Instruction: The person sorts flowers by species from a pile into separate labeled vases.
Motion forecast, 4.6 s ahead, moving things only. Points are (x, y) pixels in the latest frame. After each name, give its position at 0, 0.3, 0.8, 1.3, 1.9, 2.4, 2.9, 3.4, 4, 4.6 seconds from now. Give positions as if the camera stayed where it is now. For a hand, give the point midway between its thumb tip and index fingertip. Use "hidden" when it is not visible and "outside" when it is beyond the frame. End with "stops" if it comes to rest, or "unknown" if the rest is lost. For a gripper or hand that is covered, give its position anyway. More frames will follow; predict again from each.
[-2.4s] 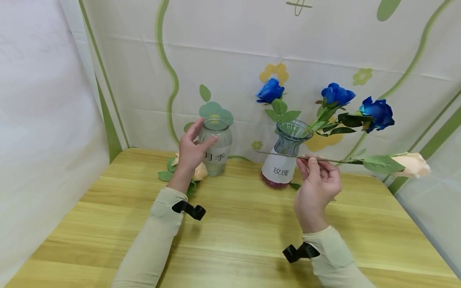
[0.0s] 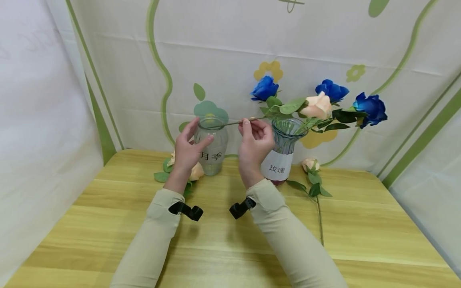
peach rose: (290, 112) (274, 110) (255, 96) (230, 106) stops
peach rose: (316, 189) (316, 189) (316, 189) (316, 189) (316, 189) (316, 189) (316, 189) (316, 189) (320, 189) (325, 181)
right hand: (248, 118) (238, 117) (228, 115) (224, 118) (242, 133) (270, 165) (304, 186) (323, 199) (319, 202) (321, 196)

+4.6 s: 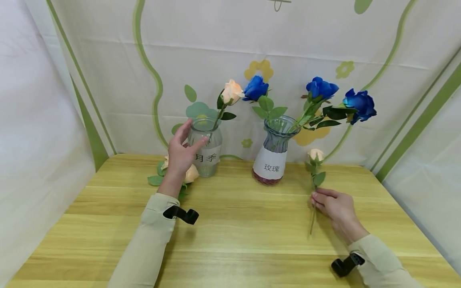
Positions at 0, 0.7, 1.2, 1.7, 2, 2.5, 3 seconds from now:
peach rose: (316, 179) (329, 161) (336, 161) (323, 150) (316, 147) (305, 135) (287, 119)
right hand: (316, 193) (311, 175) (309, 168) (294, 156) (285, 148) (268, 137) (251, 122)

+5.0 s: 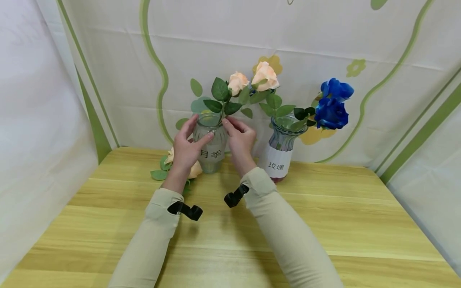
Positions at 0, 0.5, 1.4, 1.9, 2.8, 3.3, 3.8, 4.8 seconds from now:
peach rose: (246, 99) (221, 109) stops
peach rose: (162, 170) (162, 170) (162, 170) (162, 170) (162, 170) (179, 182) (180, 182) (183, 179)
left hand: (204, 122) (204, 122) (204, 122) (173, 129) (160, 199) (161, 206) (160, 202) (162, 197)
right hand: (225, 116) (229, 133) (221, 156) stops

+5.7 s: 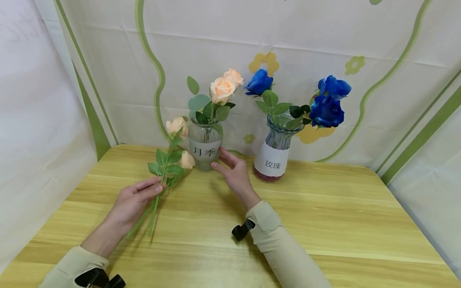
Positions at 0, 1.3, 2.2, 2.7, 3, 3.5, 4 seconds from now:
peach rose: (166, 164) (159, 153) (139, 133) (128, 113) (122, 102) (122, 95) (122, 90)
left hand: (161, 182) (165, 173) (151, 151) (150, 128) (149, 113) (151, 101) (158, 100)

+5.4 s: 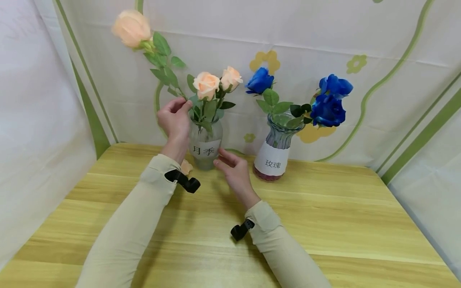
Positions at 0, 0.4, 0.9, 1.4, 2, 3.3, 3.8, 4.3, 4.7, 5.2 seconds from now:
peach rose: (164, 70) (179, 74) (170, 77) (178, 75) (191, 83) stops
peach rose: (185, 170) (185, 170) (185, 170) (185, 170) (185, 170) (185, 170) (159, 198) (160, 199) (164, 199) (162, 186)
left hand: (189, 99) (196, 104) (185, 97) (191, 99) (192, 108) (158, 191) (150, 203) (155, 214) (156, 209) (157, 197)

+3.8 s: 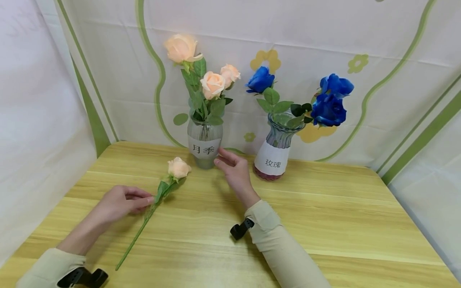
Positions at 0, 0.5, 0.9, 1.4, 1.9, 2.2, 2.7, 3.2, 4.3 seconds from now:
peach rose: (160, 196) (161, 198) (165, 197) (163, 184) (159, 153) (155, 132) (147, 107) (133, 90) (177, 85)
left hand: (151, 201) (155, 213) (156, 208) (157, 195) (163, 169) (162, 147) (162, 118) (153, 96) (188, 103)

